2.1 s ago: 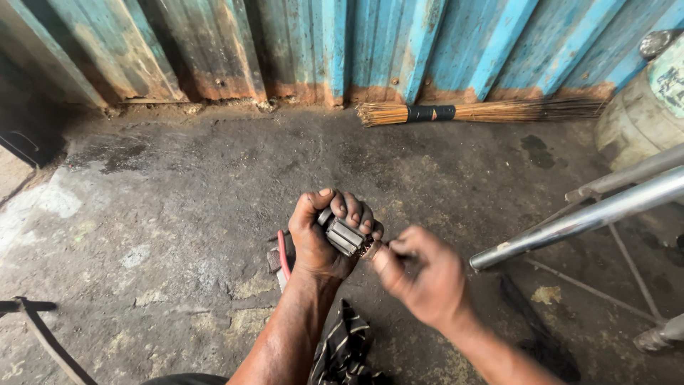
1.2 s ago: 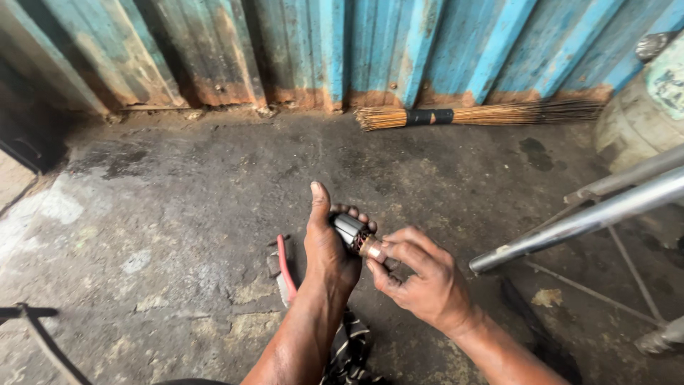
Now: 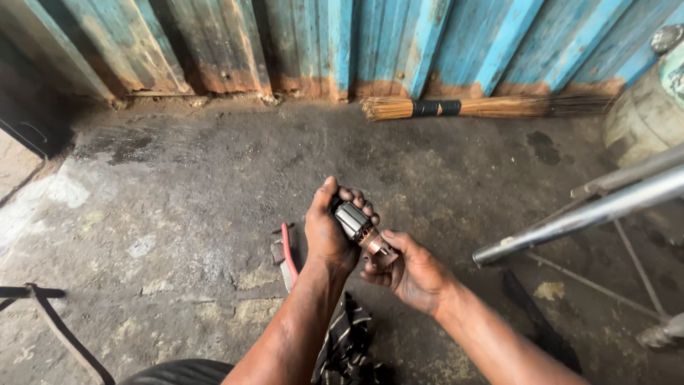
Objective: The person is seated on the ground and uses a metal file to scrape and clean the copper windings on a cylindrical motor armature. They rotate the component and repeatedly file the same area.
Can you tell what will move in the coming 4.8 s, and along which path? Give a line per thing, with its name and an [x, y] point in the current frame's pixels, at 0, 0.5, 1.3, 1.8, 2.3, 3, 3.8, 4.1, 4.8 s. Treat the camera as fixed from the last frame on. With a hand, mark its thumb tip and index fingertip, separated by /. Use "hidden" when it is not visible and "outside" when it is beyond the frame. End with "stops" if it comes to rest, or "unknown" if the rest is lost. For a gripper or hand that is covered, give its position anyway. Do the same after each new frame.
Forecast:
brown sandpaper strip: [385, 258] [386, 262] [381, 263] [379, 265] [376, 260] [409, 248] [405, 250] [403, 248] [395, 247]
left hand: [326, 180]/[342, 198] [327, 178]/[342, 196] [325, 181]/[340, 199] [322, 179]/[337, 198] [318, 184]/[335, 202] [324, 181]/[337, 194] [343, 177]/[361, 201] [343, 191]/[351, 198] [329, 201]/[338, 200]
right hand: [383, 233]/[371, 242] [389, 232]/[370, 241] [383, 239]/[371, 246] [386, 236]/[366, 245] [379, 234]/[374, 242] [385, 236]/[394, 238] [383, 244]/[395, 237] [376, 245]/[386, 241] [372, 247]/[374, 247]

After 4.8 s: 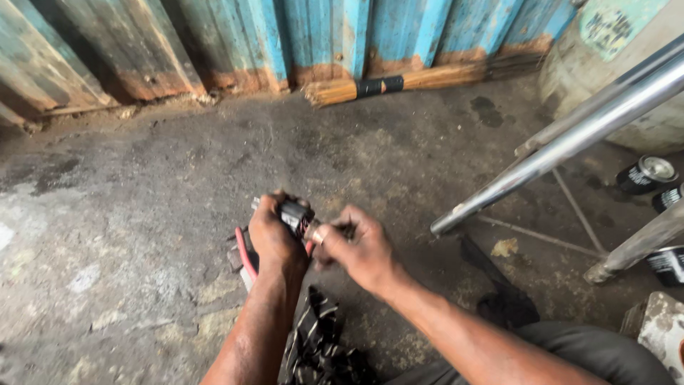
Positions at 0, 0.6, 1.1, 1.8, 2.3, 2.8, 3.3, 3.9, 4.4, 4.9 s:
motor armature: [296, 217] [293, 215] [296, 215] [300, 219] [299, 218] [297, 216] [321, 232] [324, 218] [332, 244] [335, 242]
brown sandpaper strip: [344, 231] [333, 246] [335, 244] [331, 256] [329, 259] [335, 231] [335, 277] [342, 244] hidden hidden
left hand: [275, 195]/[285, 192] [273, 194]/[285, 190] [277, 192]/[288, 193] [283, 195]/[291, 190] [284, 191]/[292, 187] [283, 189]/[288, 186] [320, 201]/[328, 206] [318, 188]/[323, 199] [331, 209]/[342, 217] [341, 209]/[344, 217]
right hand: [321, 235]/[324, 235] [315, 249]/[327, 237] [317, 244]/[330, 238] [330, 233]/[316, 243] [325, 241]/[316, 242] [347, 224]/[340, 220] [341, 271]/[312, 297] [336, 252]/[346, 257] [363, 317]/[340, 355] [341, 292]/[320, 303]

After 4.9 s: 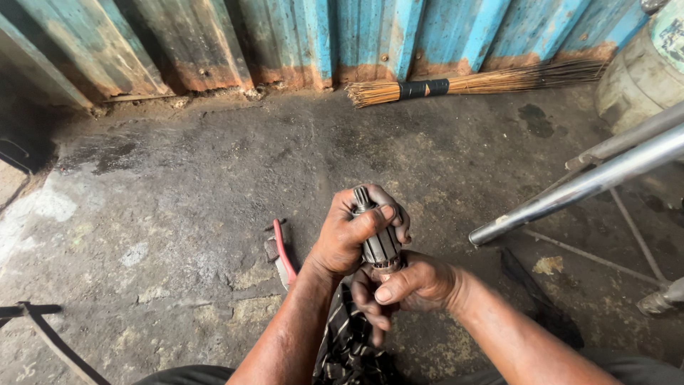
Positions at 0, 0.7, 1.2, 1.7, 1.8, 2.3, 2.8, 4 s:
motor armature: [379, 243] [378, 234] [369, 229] [380, 231] [365, 225] [362, 222] [381, 256] [355, 236]
brown sandpaper strip: hidden hidden hidden hidden [390, 236] hidden hidden [409, 250]
left hand: [388, 210]/[390, 218] [369, 182]/[376, 209] [330, 191]/[354, 208] [364, 182]/[379, 200] [334, 174]/[353, 196] [318, 177]/[343, 199] [376, 190]/[375, 234] [331, 177]/[338, 215]
right hand: [384, 293]/[360, 302] [375, 282]/[396, 292] [378, 244]/[386, 247] [368, 274]/[391, 291] [386, 259]/[397, 253] [371, 243]/[384, 202] [396, 297]/[409, 316] [396, 278]/[399, 261]

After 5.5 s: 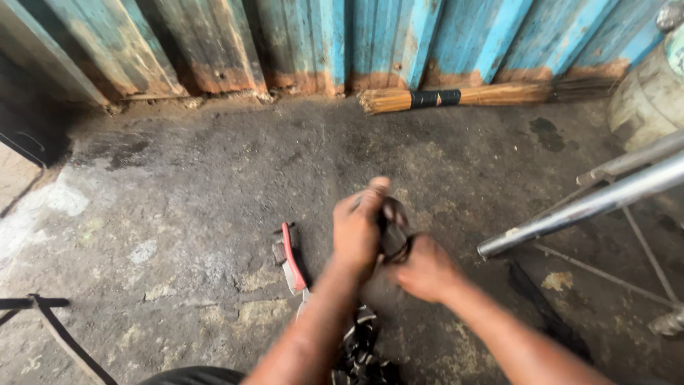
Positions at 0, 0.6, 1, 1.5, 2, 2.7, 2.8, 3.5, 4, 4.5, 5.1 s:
motor armature: [388, 230] [386, 270] [387, 245] [374, 238] [369, 234] [382, 228] [382, 228] [385, 266] [383, 240] [379, 230] [347, 219]
brown sandpaper strip: [398, 252] hidden hidden hidden [414, 272] [405, 243] [405, 243] hidden hidden [397, 247] [396, 291]
left hand: [381, 182]/[388, 213] [391, 195]/[385, 244] [376, 183]/[375, 218] [350, 183]/[363, 214] [343, 175]/[353, 211] [349, 172]/[368, 204] [349, 171]/[368, 203] [386, 197]/[379, 244] [363, 186]/[370, 212] [353, 173]/[368, 205] [317, 165]/[327, 195]
right hand: [384, 274]/[392, 277] [400, 310]/[410, 324] [385, 296]/[401, 309] [379, 264]/[389, 272] [410, 300]/[421, 295] [393, 247]/[403, 219] [389, 251]/[400, 218] [397, 311]/[410, 326] [382, 264]/[395, 274] [389, 255]/[397, 258] [398, 326]/[387, 252]

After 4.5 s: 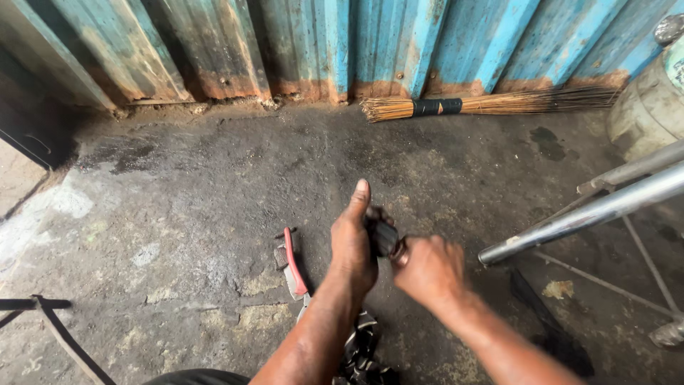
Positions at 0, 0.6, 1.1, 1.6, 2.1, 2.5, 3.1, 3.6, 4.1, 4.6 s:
motor armature: [383, 237] [351, 226] [331, 215] [368, 230] [255, 188] [277, 187] [335, 207] [366, 210] stops
brown sandpaper strip: [401, 255] [399, 299] [402, 303] [404, 307] stops
black striped cloth: [362, 352] [362, 352] [389, 306] [394, 268] [347, 359] stops
red-handled pliers: [296, 269] [296, 269] [296, 269] [296, 269] [319, 267] [330, 252] [316, 266] [302, 280] stops
flat white saw blade (file): [291, 282] [291, 282] [291, 282] [291, 282] [335, 267] [371, 255] [441, 231] [433, 237] [424, 250] [422, 252]
left hand: [358, 180]/[372, 212] [323, 172]/[332, 202] [288, 177]/[303, 196] [339, 182]/[350, 210] [194, 172]/[208, 176] [225, 166]/[242, 172] [288, 169]/[331, 183] [348, 179]/[355, 160] [333, 173]/[349, 155] [337, 175]/[350, 157]
right hand: [392, 263]/[400, 265] [401, 334]/[390, 259] [417, 283]/[399, 277] [422, 220]/[404, 226] [276, 310]/[288, 302] [288, 288]/[300, 271] [422, 243]/[414, 238] [409, 236]/[417, 223] [398, 246]/[397, 233] [393, 246]/[396, 230]

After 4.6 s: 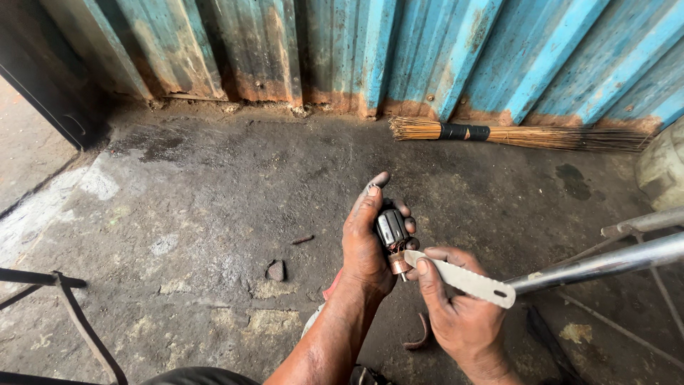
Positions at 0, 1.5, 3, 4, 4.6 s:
motor armature: [391, 229] [385, 224] [378, 223] [387, 231] [388, 234]
flat white saw blade (file): [461, 278] [463, 281] [470, 266] [471, 283] [476, 291]
left hand: [374, 190]/[385, 174] [362, 187]/[378, 174] [353, 184]/[374, 170] [366, 191]/[386, 184] [368, 194]/[389, 187]
right hand: [423, 267]/[426, 251] [422, 264]/[426, 255] [420, 270]/[420, 264] [424, 263]/[429, 259] [422, 266]/[430, 265]

